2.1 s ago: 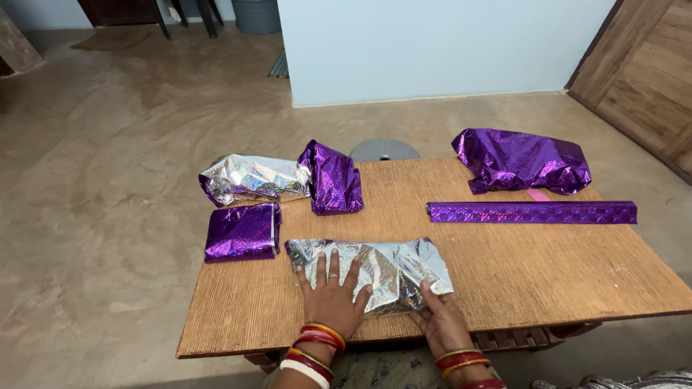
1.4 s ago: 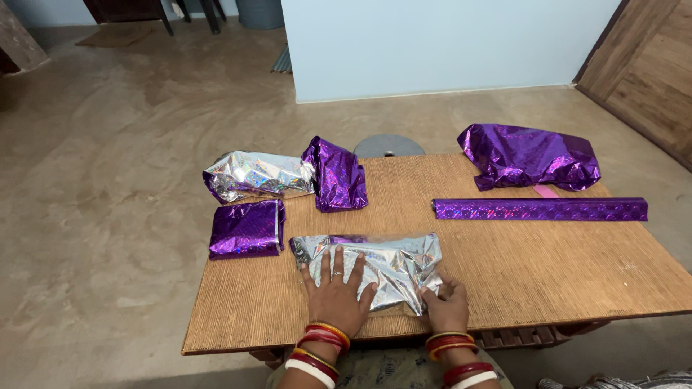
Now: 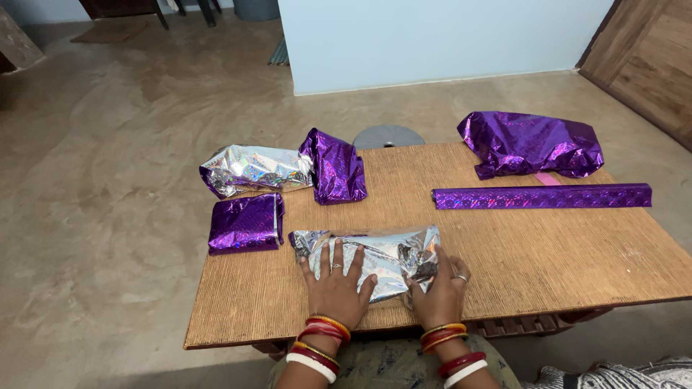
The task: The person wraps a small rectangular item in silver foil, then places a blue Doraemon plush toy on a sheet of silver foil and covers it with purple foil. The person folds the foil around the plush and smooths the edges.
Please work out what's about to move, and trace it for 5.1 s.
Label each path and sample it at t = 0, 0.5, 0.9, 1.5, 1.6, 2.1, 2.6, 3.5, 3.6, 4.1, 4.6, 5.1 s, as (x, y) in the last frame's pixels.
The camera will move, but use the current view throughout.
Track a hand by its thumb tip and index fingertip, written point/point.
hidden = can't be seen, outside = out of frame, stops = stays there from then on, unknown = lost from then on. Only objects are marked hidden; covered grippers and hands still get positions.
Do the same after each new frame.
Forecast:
left hand: (374, 277)/(359, 245) (373, 277)/(359, 245) (373, 278)/(359, 245) (338, 263)/(309, 245) (333, 263)/(300, 247) (320, 265)/(307, 255) (322, 260)/(312, 240) (329, 274)/(315, 270) (330, 274)/(313, 269) (329, 275)/(323, 278) (321, 274)/(332, 289) (324, 280)/(325, 290)
right hand: (412, 284)/(441, 246) (385, 279)/(388, 248) (384, 270)/(396, 243) (387, 266)/(400, 245) (386, 265)/(398, 246) (411, 253)/(397, 245) (403, 269)/(400, 241) (411, 262)/(401, 263) (412, 261)/(402, 261) (417, 264)/(408, 264) (416, 262)/(407, 263) (409, 260)/(400, 262)

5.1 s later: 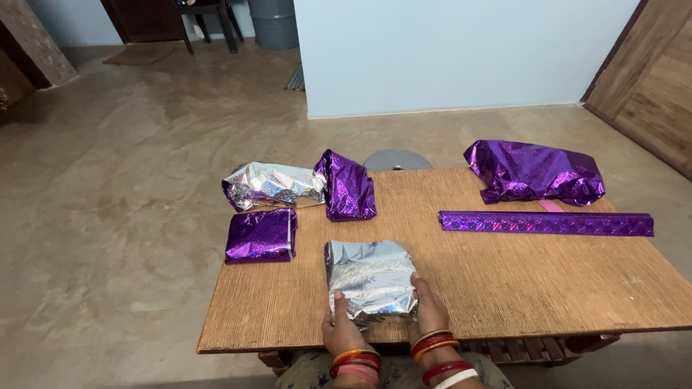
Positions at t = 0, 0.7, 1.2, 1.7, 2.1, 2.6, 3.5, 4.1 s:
left hand: (335, 292)/(335, 303) (338, 287)/(350, 307) (327, 302)/(339, 308) (326, 298)/(344, 300) (326, 305)/(341, 310) (326, 318)/(317, 328) (336, 275)/(323, 264) (333, 283)/(319, 269)
right hand: (417, 275)/(408, 278) (418, 284)/(410, 290) (406, 287)/(410, 298) (407, 288)/(414, 289) (403, 288)/(412, 287) (403, 289)/(415, 275) (402, 292)/(399, 269) (407, 294)/(406, 263)

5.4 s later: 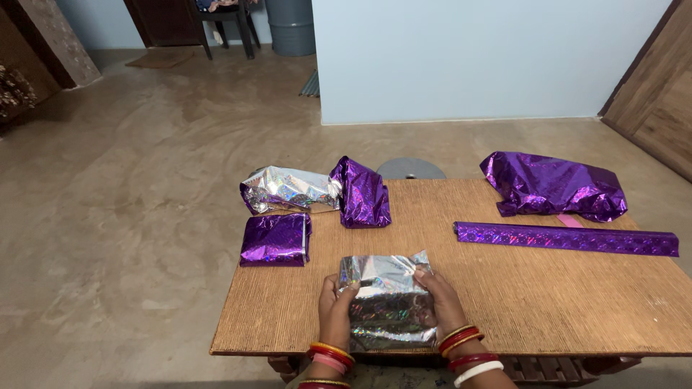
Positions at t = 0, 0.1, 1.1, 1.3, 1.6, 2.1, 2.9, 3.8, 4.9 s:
silver foil-wrapped rectangular package: (387, 303) (387, 304) (390, 308) (390, 311) (390, 312) (386, 312) (362, 299) (380, 290) (367, 298)
left hand: (352, 286)/(351, 281) (353, 281)/(351, 280) (337, 286)/(349, 286) (337, 288)/(350, 288) (335, 283)/(345, 289) (334, 276)/(342, 295) (331, 286)/(313, 274) (345, 284)/(342, 253) (337, 292)/(332, 273)
right hand: (421, 275)/(415, 275) (422, 274)/(415, 274) (430, 277)/(421, 275) (440, 278)/(418, 278) (444, 273)/(423, 286) (426, 286)/(419, 289) (413, 269)/(397, 281) (424, 270)/(416, 273) (425, 267)/(402, 273)

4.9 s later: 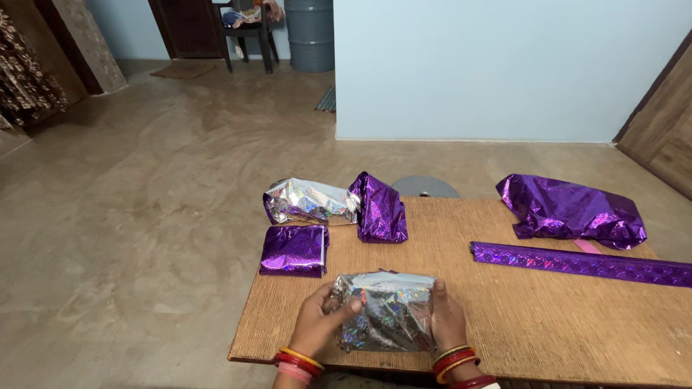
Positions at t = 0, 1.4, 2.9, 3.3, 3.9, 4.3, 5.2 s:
silver foil-wrapped rectangular package: (386, 311) (295, 249) stops
left hand: (357, 304)/(350, 284) (266, 240)/(258, 255) (259, 242)/(263, 260) (236, 255)/(250, 269) (250, 295)/(253, 296) (332, 306)/(320, 297) (398, 306)/(381, 283)
right hand: (443, 284)/(418, 289) (335, 239)/(331, 255) (333, 246)/(329, 249) (350, 241)/(340, 252) (354, 286)/(355, 271) (364, 320)/(372, 288) (411, 307)/(423, 280)

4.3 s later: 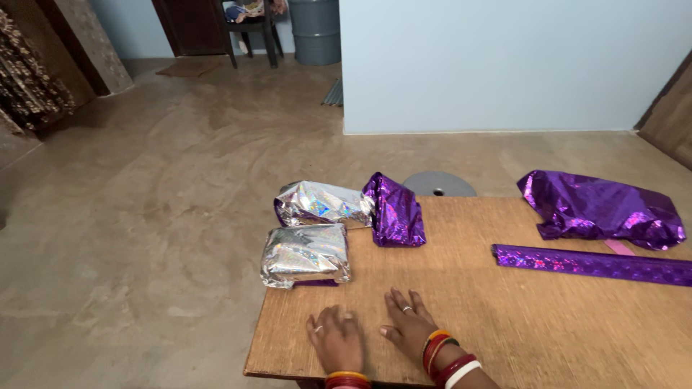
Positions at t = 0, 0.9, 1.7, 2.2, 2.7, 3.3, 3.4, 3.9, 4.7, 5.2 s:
large purple and silver foil sheet: (600, 210) (600, 210) (600, 210) (584, 218) (591, 223) (525, 219) (504, 227) (431, 282) (441, 284) (465, 284)
left hand: (349, 316)/(336, 306) (419, 315)/(399, 291) (444, 284)/(431, 261) (506, 238)/(490, 219) (527, 244)/(514, 224) (484, 236)/(468, 222) (451, 225)/(432, 218) (387, 286)/(393, 280) (493, 315)/(502, 255) (598, 382)/(590, 304)
right hand: (382, 330)/(389, 295) (432, 316)/(443, 286) (447, 288)/(447, 266) (573, 224)/(570, 237) (584, 215)/(582, 240) (557, 228)/(553, 225) (541, 240)/(539, 235) (488, 304)/(482, 285) (514, 276)/(486, 269) (560, 282)/(554, 254)

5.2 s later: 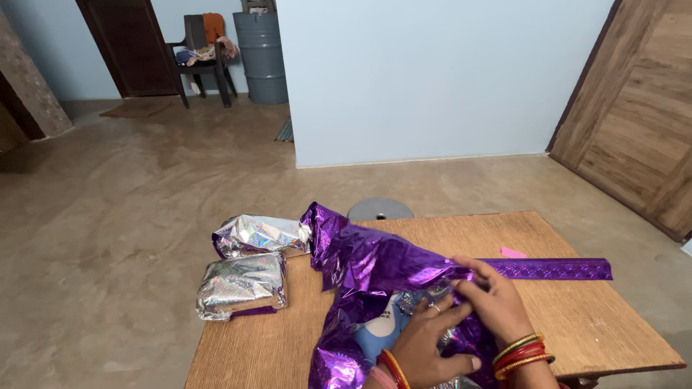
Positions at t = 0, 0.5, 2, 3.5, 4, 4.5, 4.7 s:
large purple and silver foil sheet: (395, 297) (440, 305) (435, 316) (403, 310) (384, 311) (404, 318) (425, 319)
blue Doraemon plush toy: (384, 327) (386, 332) (375, 323) (438, 272) (442, 289) (423, 302) (418, 307)
left hand: (478, 363)/(471, 299) (372, 331)/(369, 307) (351, 324)/(341, 310) (266, 300)/(269, 285) (288, 300)/(284, 299) (391, 381)/(386, 349) outside/(391, 347)
right hand: (459, 285)/(456, 262) (560, 279)/(573, 263) (403, 336)/(410, 304) (456, 315)/(469, 272) (459, 331)/(470, 288) (451, 345)/(449, 294) (447, 350)/(440, 299)

